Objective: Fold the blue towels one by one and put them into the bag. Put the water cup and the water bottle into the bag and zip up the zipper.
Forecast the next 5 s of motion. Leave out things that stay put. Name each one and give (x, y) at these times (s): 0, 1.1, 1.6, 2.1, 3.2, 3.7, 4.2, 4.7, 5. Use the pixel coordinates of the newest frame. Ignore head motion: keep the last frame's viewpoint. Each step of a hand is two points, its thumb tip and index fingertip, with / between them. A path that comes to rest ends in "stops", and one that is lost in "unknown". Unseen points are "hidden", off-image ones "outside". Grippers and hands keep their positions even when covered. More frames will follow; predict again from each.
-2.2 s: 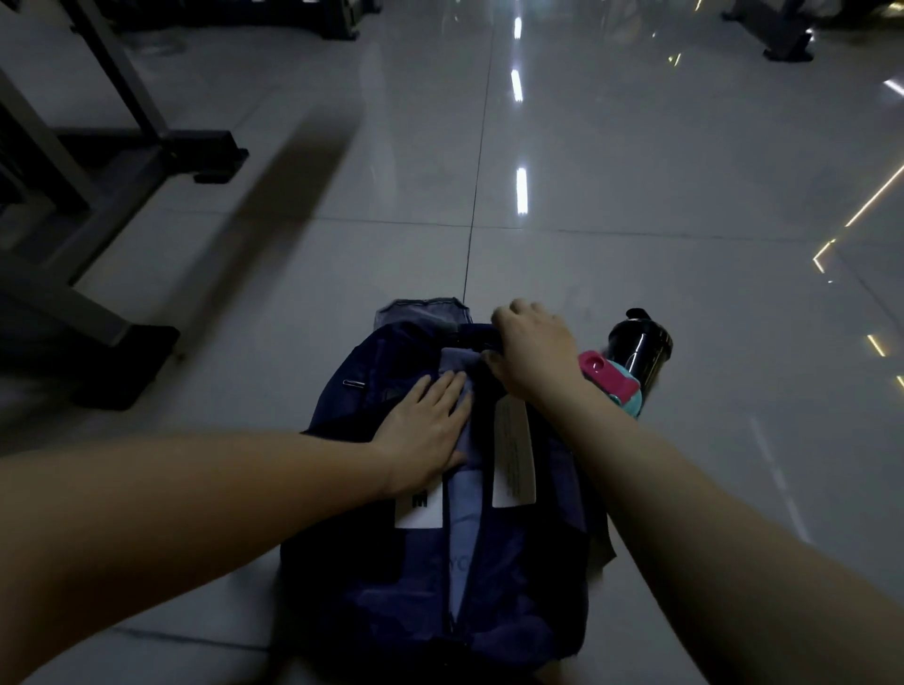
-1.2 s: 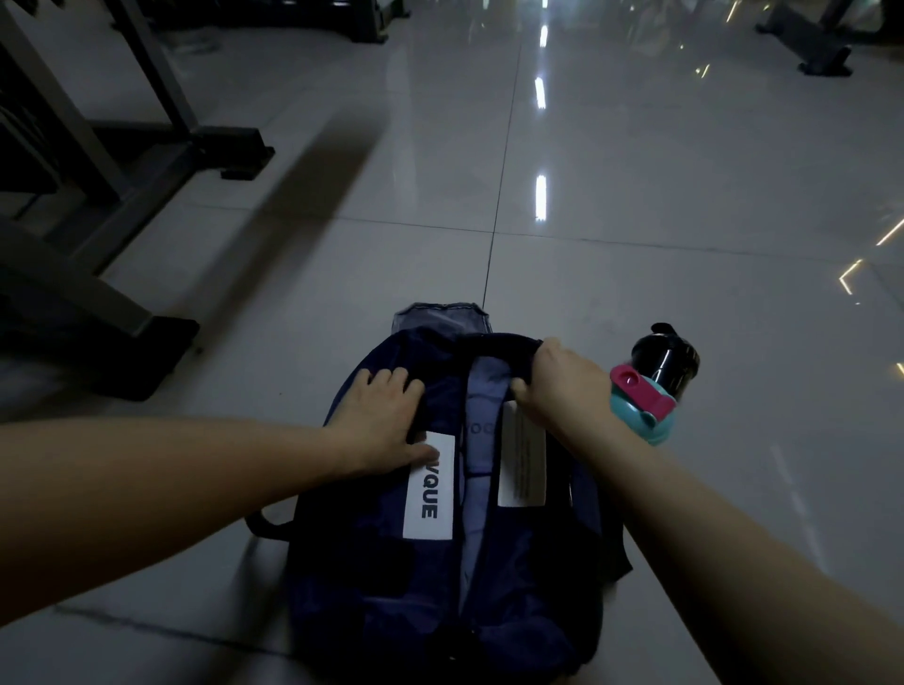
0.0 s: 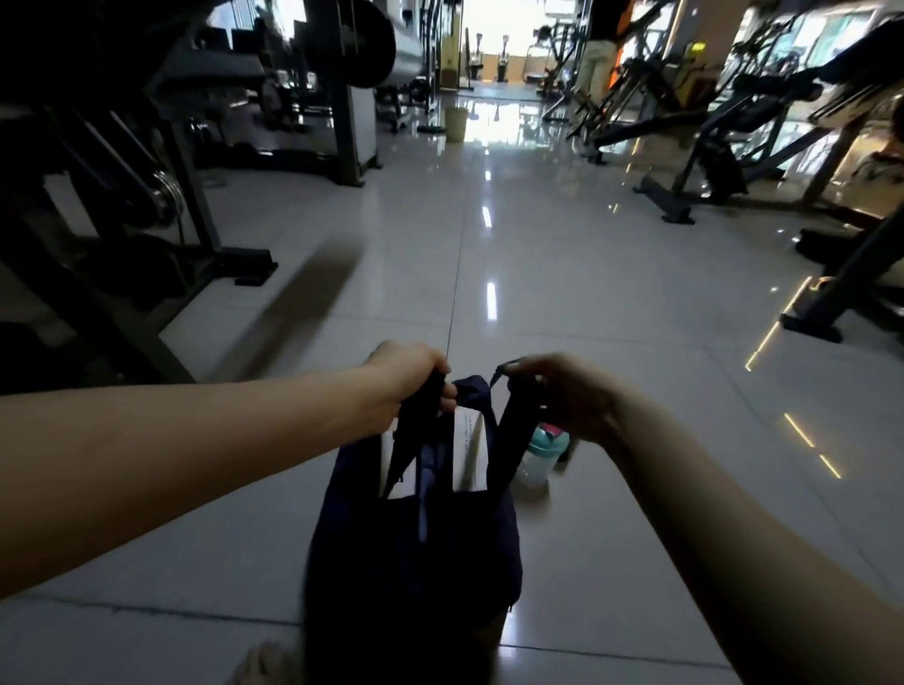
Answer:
navy duffel bag: (417, 544) outside (890, 646) (819, 607) (810, 622) outside outside outside outside
clear shaker cup with teal and pink lid: (541, 455) (541, 455) (541, 455) (541, 455) (613, 483) (693, 661) (716, 684) outside (751, 682)
left hand: (442, 370)/(446, 377) outside outside (721, 613)/(698, 616) (628, 491)/(602, 449) outside/(685, 600) outside/(713, 617) outside/(732, 655) outside/(753, 664)
right hand: (506, 376)/(503, 380) outside outside (902, 476)/(890, 465) (769, 618)/(772, 612) outside (773, 660)/(785, 671) (802, 680)/outside outside

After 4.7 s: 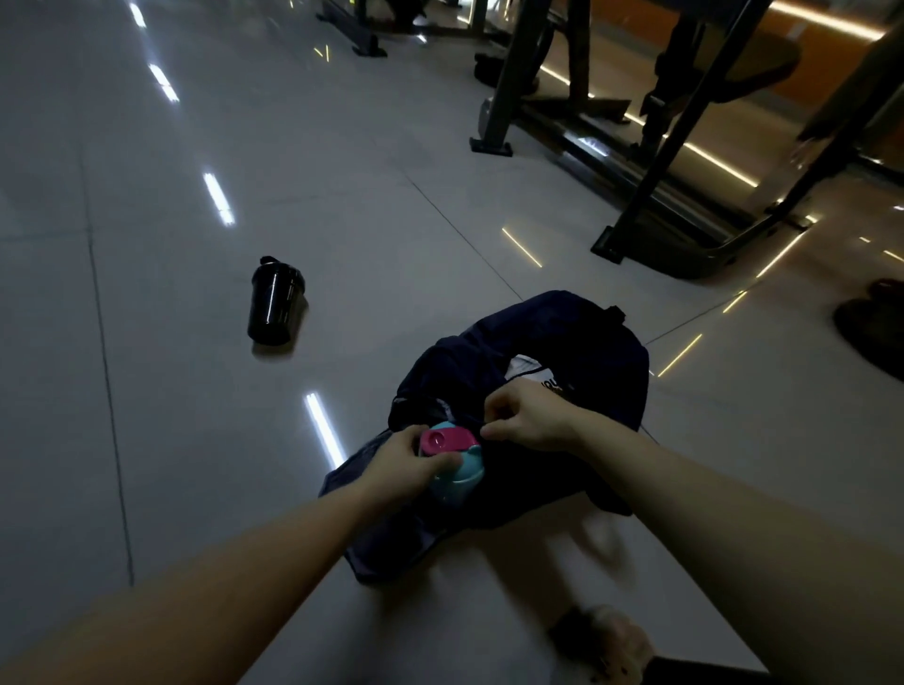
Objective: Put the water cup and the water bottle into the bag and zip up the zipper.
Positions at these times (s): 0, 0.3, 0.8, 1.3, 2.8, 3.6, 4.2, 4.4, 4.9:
clear shaker cup with teal and pink lid: (452, 460) (461, 448) (472, 455) (472, 464) (485, 467) stops
black water bottle: (275, 304) (275, 304) (275, 304) (275, 304) (278, 293) (350, 383) (427, 441) (431, 437) (428, 430)
left hand: (459, 457)/(444, 438) (480, 448)/(460, 436) (486, 473)/(476, 442) (474, 486)/(454, 434) (292, 302)/(256, 306) (377, 424)/(360, 395) (430, 460)/(415, 433) (441, 472)/(426, 431) (435, 406)/(428, 411)
right hand: (482, 429)/(497, 436) (501, 422)/(518, 429) (486, 427)/(499, 417) (476, 418)/(493, 421) (431, 353)/(436, 348) (420, 408)/(436, 376) (480, 397)/(484, 389) (474, 401)/(486, 391) (462, 391)/(481, 399)

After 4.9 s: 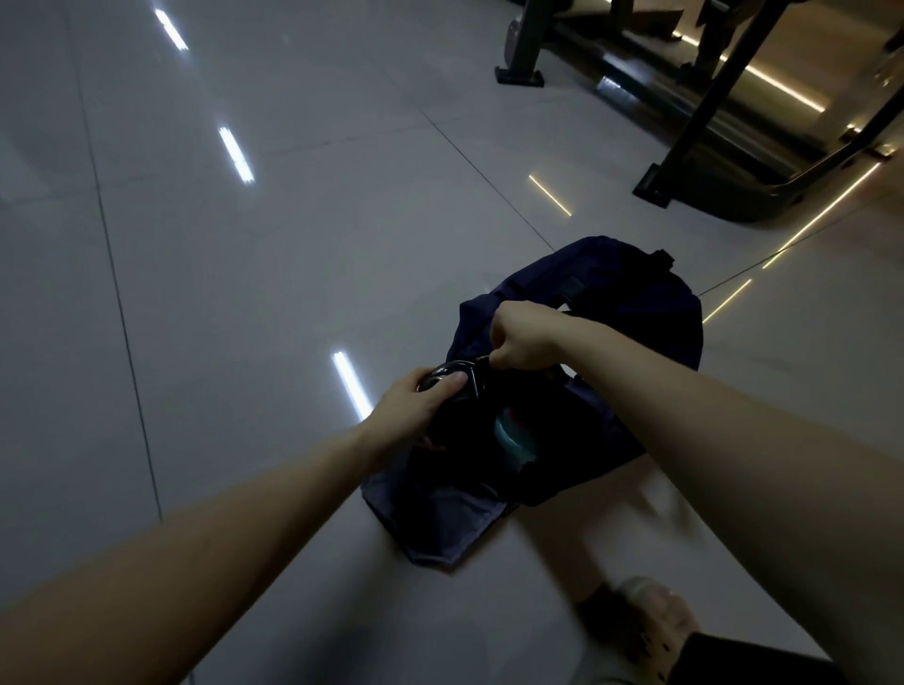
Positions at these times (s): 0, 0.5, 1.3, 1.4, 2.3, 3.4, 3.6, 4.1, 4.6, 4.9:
navy duffel bag: (558, 381) (558, 380) (565, 376) (563, 375) (554, 384) (490, 403) (486, 406) (494, 415) (462, 407) (464, 417)
black water bottle: (455, 400) (462, 375) (471, 372) (472, 373) (452, 364) hidden hidden hidden hidden hidden
left hand: (462, 374)/(454, 379) (477, 350)/(461, 375) (477, 363)/(482, 368) (473, 377)/(473, 372) (467, 373)/(464, 339) (337, 374)/(350, 377) (365, 414)/(364, 428) (416, 427)/(392, 426) (326, 409)/(319, 414) (405, 424)/(365, 393)
right hand: (492, 357)/(512, 365) (490, 354)/(504, 362) (490, 354)/(501, 356) (493, 357)/(503, 359) (507, 371)/(537, 368) (462, 334)/(453, 321) (483, 375)/(465, 321) (477, 372)/(491, 384) (545, 371)/(547, 369) (524, 268)/(528, 273)

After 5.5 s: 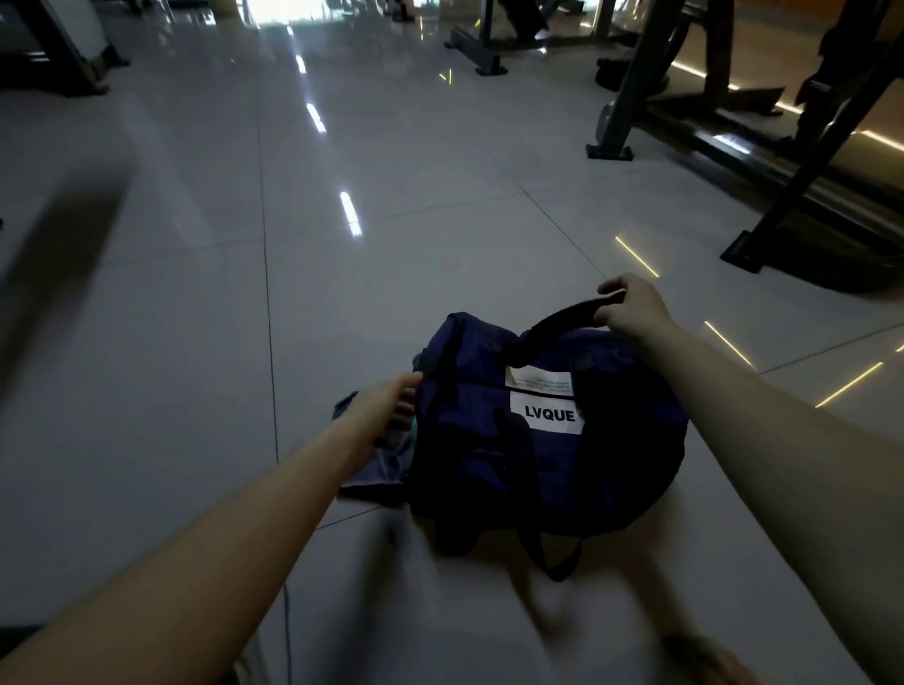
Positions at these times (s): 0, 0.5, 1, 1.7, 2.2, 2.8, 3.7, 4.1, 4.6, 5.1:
navy duffel bag: (534, 431) (533, 428) (528, 428) (529, 447) (542, 451) (530, 444) (549, 448) (543, 451) (525, 446) (535, 446)
left hand: (426, 381)/(423, 406) (413, 414)/(416, 410) (374, 395)/(374, 402) (555, 418)/(556, 394) (522, 279)/(509, 284) (682, 443)/(661, 445) (621, 382)/(624, 393) (550, 370)/(559, 383) (546, 367)/(537, 382) (432, 332)/(432, 338)
right hand: (601, 319)/(601, 294) (635, 357)/(632, 356) (685, 400)/(701, 394) (709, 432)/(694, 432) (701, 431)/(697, 441) (693, 436)/(672, 436) (707, 425)/(705, 433) (731, 429)/(732, 440) (559, 390)/(563, 379) (607, 375)/(604, 372)

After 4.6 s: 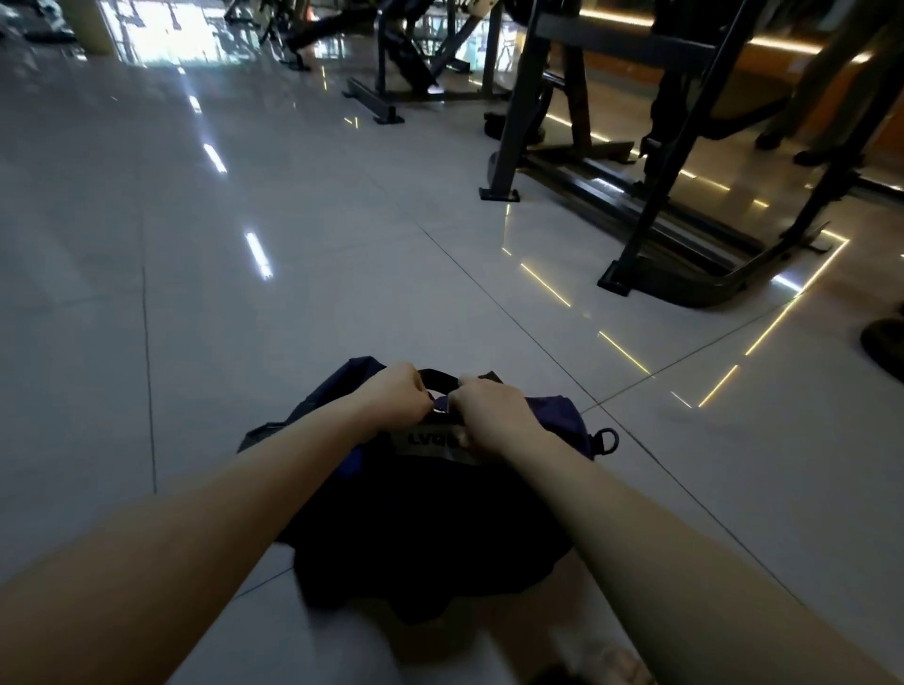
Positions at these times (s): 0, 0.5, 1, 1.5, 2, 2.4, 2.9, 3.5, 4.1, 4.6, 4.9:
navy duffel bag: (424, 483) (433, 481) (463, 466) (460, 467) (471, 475) (465, 474) (488, 484) (491, 481) (505, 465) (497, 442) (497, 441)
left hand: (436, 404)/(428, 419) (322, 380)/(323, 386) (352, 396)/(354, 405) (316, 429)/(307, 443) (314, 516)/(313, 535) (339, 470)/(345, 467) (397, 472)/(393, 472) (399, 454)/(396, 456) (409, 434)/(410, 435) (402, 403)/(407, 411) (397, 401)/(395, 403)
right hand: (452, 423)/(456, 412) (494, 404)/(493, 401) (459, 401)/(457, 387) (460, 389)/(448, 393) (480, 393)/(462, 399) (478, 395)/(467, 398) (446, 406)/(456, 403) (398, 480)/(414, 482) (423, 445)/(448, 429) (422, 394)/(439, 391) (403, 374)/(398, 341)

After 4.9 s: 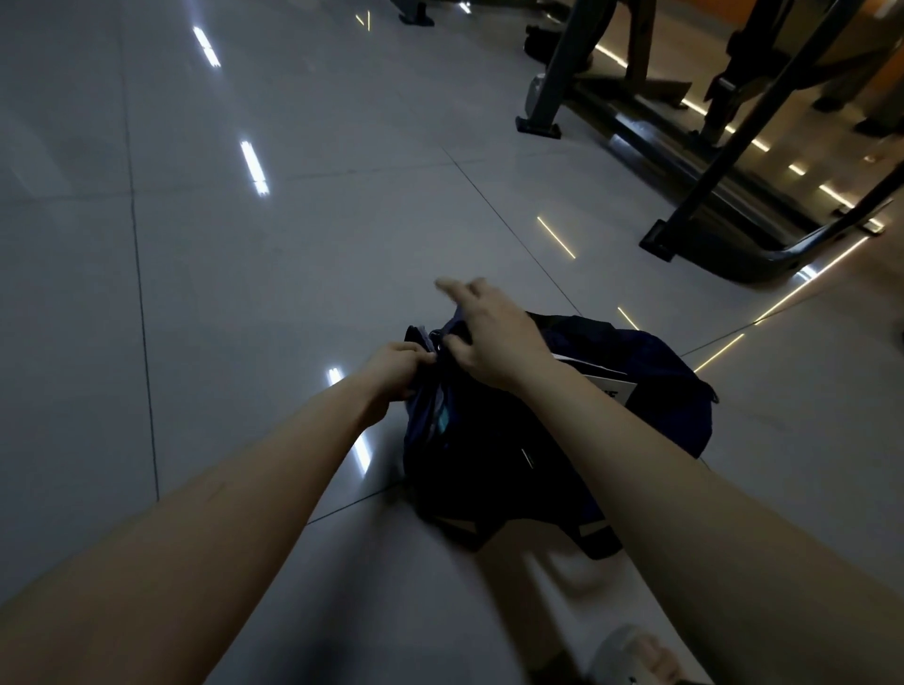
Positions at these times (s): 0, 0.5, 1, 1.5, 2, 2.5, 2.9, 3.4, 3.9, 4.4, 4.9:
navy duffel bag: (548, 421) (545, 419) (543, 419) (553, 407) (556, 403) (567, 415) (582, 432) (575, 439) (574, 441) (576, 449) (584, 446)
left hand: (432, 361)/(432, 365) (434, 379)/(445, 375) (436, 375)/(436, 385) (408, 449)/(421, 434) (423, 428)/(421, 434) (431, 414)/(433, 418) (460, 391)/(471, 396) (453, 393)/(444, 396) (458, 359)/(444, 366) (455, 362)/(454, 379) (489, 359)/(489, 376)
right hand: (447, 333)/(442, 292) (457, 363)/(423, 347) (449, 360)/(439, 366) (497, 311)/(486, 315) (506, 305)/(498, 304) (501, 314)/(495, 313) (489, 339)/(486, 338) (483, 363)/(481, 362) (490, 375)/(489, 372) (447, 386)/(496, 372) (498, 382)/(512, 368)

